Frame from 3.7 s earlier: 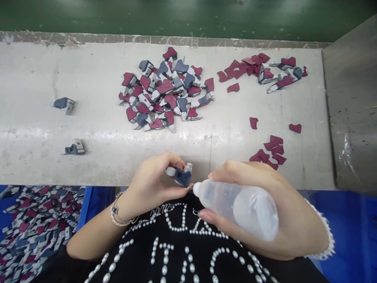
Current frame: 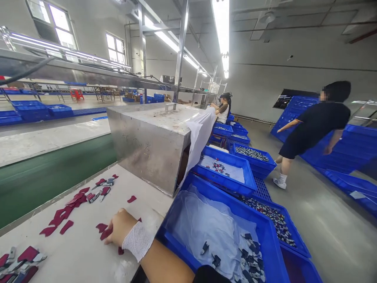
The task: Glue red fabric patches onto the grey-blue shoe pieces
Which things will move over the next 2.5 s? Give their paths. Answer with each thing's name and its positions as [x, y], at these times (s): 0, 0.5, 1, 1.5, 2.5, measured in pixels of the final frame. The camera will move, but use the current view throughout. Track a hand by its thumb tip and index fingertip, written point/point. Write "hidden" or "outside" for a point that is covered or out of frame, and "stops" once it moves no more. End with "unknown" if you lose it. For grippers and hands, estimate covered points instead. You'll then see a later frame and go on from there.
red fabric patch: [106, 233] [82, 275] outside outside outside
right hand: [99, 244]/[109, 235] outside outside outside outside

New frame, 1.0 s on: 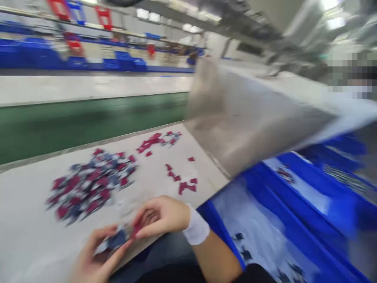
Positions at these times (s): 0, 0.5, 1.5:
red fabric patch: [137, 228] [112, 243] [112, 247]
right hand: [132, 242]/[132, 230] [113, 241]/[117, 240] [111, 237]/[120, 235]

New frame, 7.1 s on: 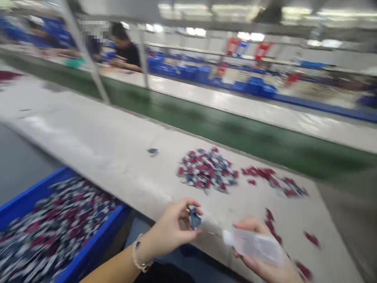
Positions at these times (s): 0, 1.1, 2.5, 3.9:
clear plastic glue bottle: hidden [264, 232] [262, 248] [266, 239]
grey-blue shoe piece: [194, 218] [225, 217] [223, 217] [224, 220]
left hand: [201, 233]/[200, 209] [230, 231]/[229, 212] [225, 231]/[229, 211] [229, 236]/[230, 216]

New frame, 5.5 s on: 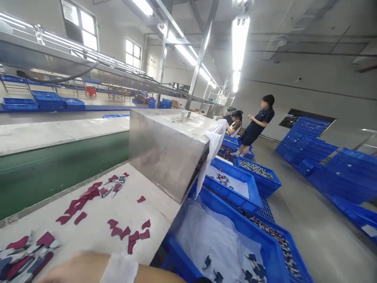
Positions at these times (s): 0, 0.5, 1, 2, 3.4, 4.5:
red fabric patch: hidden hidden [107, 240] outside outside outside

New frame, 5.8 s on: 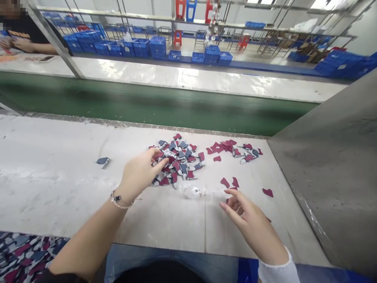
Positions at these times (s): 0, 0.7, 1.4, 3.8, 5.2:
clear plastic glue bottle: [193, 192] [207, 201] [254, 234] [238, 265] [216, 257]
grey-blue shoe piece: [104, 162] [108, 167] [179, 212] hidden [182, 228]
left hand: [164, 158]/[159, 157] [114, 167]/[114, 161] [179, 206]/[185, 203] unknown
right hand: [222, 201]/[223, 194] [205, 200]/[202, 185] [246, 243]/[239, 220] outside/[222, 244] [190, 249]/[200, 240]

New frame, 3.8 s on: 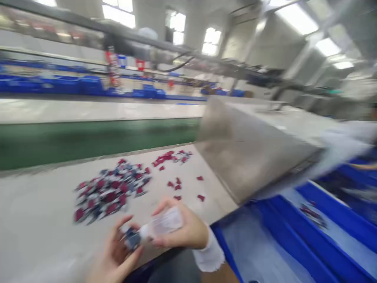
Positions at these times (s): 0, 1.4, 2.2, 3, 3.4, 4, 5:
clear plastic glue bottle: [163, 224] [150, 229] [156, 228] [155, 229] [156, 227] [159, 230] [159, 222]
right hand: [149, 263]/[153, 219] [128, 236]/[135, 223] [134, 234]/[139, 220] [135, 235]/[141, 223] [135, 242]/[140, 224] [135, 242]/[143, 226] [137, 232]/[145, 220]

